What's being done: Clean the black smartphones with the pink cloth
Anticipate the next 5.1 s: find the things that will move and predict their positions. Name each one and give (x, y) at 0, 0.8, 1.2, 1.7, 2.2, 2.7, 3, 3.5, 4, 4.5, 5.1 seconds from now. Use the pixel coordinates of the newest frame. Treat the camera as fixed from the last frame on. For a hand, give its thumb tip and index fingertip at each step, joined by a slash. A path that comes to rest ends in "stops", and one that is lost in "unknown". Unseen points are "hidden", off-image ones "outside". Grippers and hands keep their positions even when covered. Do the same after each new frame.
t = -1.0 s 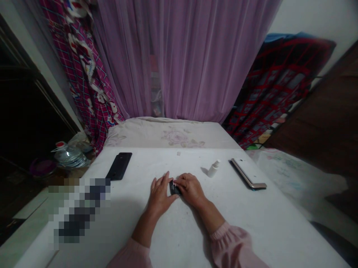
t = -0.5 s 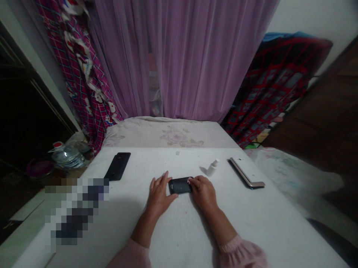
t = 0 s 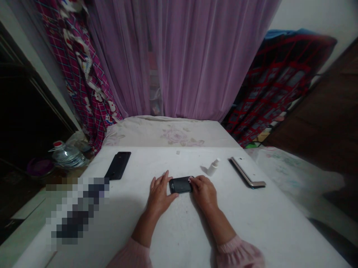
small pink cloth: (190, 180) (177, 181) (188, 179) (191, 182) (176, 189) (190, 188) (175, 189) (192, 188) (188, 179) (190, 180) (177, 183)
right hand: (191, 181)/(188, 180) (180, 182)/(177, 180) (189, 180)/(186, 179) (191, 185)/(188, 183) (177, 191)/(173, 193) (191, 190)/(187, 189) (175, 191)/(172, 193) (193, 189)/(189, 189) (191, 180)/(186, 178) (192, 181)/(188, 181) (180, 183)/(176, 182)

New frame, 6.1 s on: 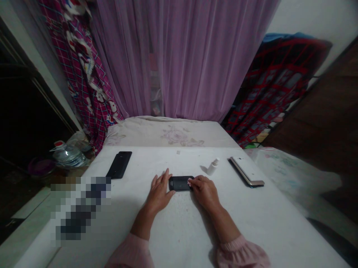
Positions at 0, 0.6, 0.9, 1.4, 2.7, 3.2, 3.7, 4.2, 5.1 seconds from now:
small pink cloth: (190, 182) (180, 187) (189, 179) (180, 182) (193, 185) (191, 177) (194, 186) (193, 183) (188, 177)
right hand: (191, 183)/(187, 183) (182, 186)/(179, 188) (190, 179)/(186, 178) (182, 182)/(179, 181) (195, 187)/(190, 186) (192, 177)/(189, 177) (196, 187)/(192, 185) (195, 183)/(191, 182) (189, 177)/(186, 177)

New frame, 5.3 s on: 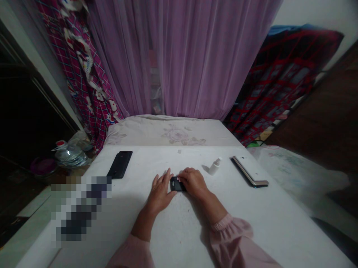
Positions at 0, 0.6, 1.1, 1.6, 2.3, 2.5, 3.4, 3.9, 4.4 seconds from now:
black smartphone: (178, 185) (184, 183) (177, 186) (182, 184) (183, 182) (181, 182) (182, 181) (180, 178) (178, 177)
small pink cloth: (178, 178) (193, 177) (175, 180) (188, 177) (188, 186) (187, 178) (182, 186) (183, 170) (181, 184)
right hand: (180, 178)/(177, 177) (194, 177)/(190, 177) (178, 180)/(174, 178) (190, 177)/(187, 177) (190, 186)/(187, 187) (188, 178)/(186, 178) (184, 185)/(181, 186) (185, 171)/(182, 171) (182, 183)/(178, 183)

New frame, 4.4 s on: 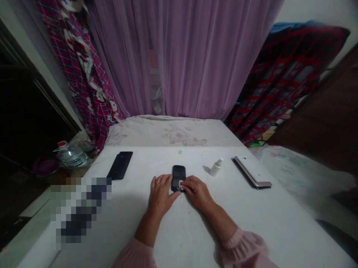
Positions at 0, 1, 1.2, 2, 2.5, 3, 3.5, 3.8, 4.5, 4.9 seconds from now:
small pink cloth: (181, 185) (180, 166) (180, 169) (180, 167) (181, 169) (181, 181) (181, 178) (182, 185) (181, 184) (182, 168)
right hand: (182, 184)/(178, 184) (182, 165)/(178, 165) (182, 170)/(178, 171) (182, 166)/(178, 167) (182, 169)/(179, 171) (183, 181)/(178, 182) (184, 178)/(181, 180) (185, 184)/(181, 186) (184, 183)/(181, 184) (183, 168)/(180, 168)

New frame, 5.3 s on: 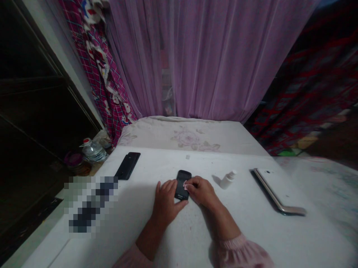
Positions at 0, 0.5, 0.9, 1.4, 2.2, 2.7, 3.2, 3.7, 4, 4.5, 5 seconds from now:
black smartphone: (183, 185) (183, 183) (184, 174) (184, 172) (184, 172) (184, 172) (184, 172) (183, 172) (182, 173) (181, 177) (182, 177)
small pink cloth: (186, 185) (187, 177) (188, 173) (187, 177) (187, 180) (190, 165) (187, 178) (189, 163) (185, 180) (187, 171) (188, 170)
left hand: (184, 200)/(179, 182) (185, 197)/(180, 179) (185, 187)/(180, 172) (186, 185)/(181, 169) (186, 184)/(180, 169) (186, 185)/(180, 169) (187, 185)/(180, 169) (186, 183)/(179, 169) (184, 185)/(178, 171) (185, 189)/(178, 173) (184, 189)/(177, 172)

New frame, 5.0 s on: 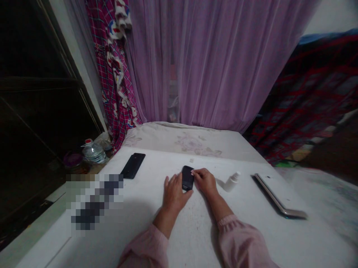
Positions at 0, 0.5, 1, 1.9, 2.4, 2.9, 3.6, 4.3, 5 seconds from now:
black smartphone: (187, 178) (188, 178) (188, 180) (187, 181) (187, 181) (187, 180) (187, 180) (189, 189) (189, 185)
small pink cloth: (193, 172) (192, 181) (201, 179) (193, 172) (191, 171) (199, 185) (189, 173) (196, 180) (201, 188)
left hand: (190, 190)/(183, 173) (190, 189)/(183, 172) (184, 192)/(182, 173) (186, 188)/(180, 175) (186, 188)/(181, 175) (182, 185)/(180, 172) (191, 191)/(179, 172) (189, 203)/(184, 177) (189, 194)/(184, 180)
right hand: (193, 172)/(192, 173) (193, 180)/(190, 181) (199, 170)/(198, 172) (192, 171)/(190, 171) (191, 170)/(190, 170) (201, 183)/(198, 184) (189, 172)/(187, 173) (197, 179)/(195, 180) (202, 181)/(198, 182)

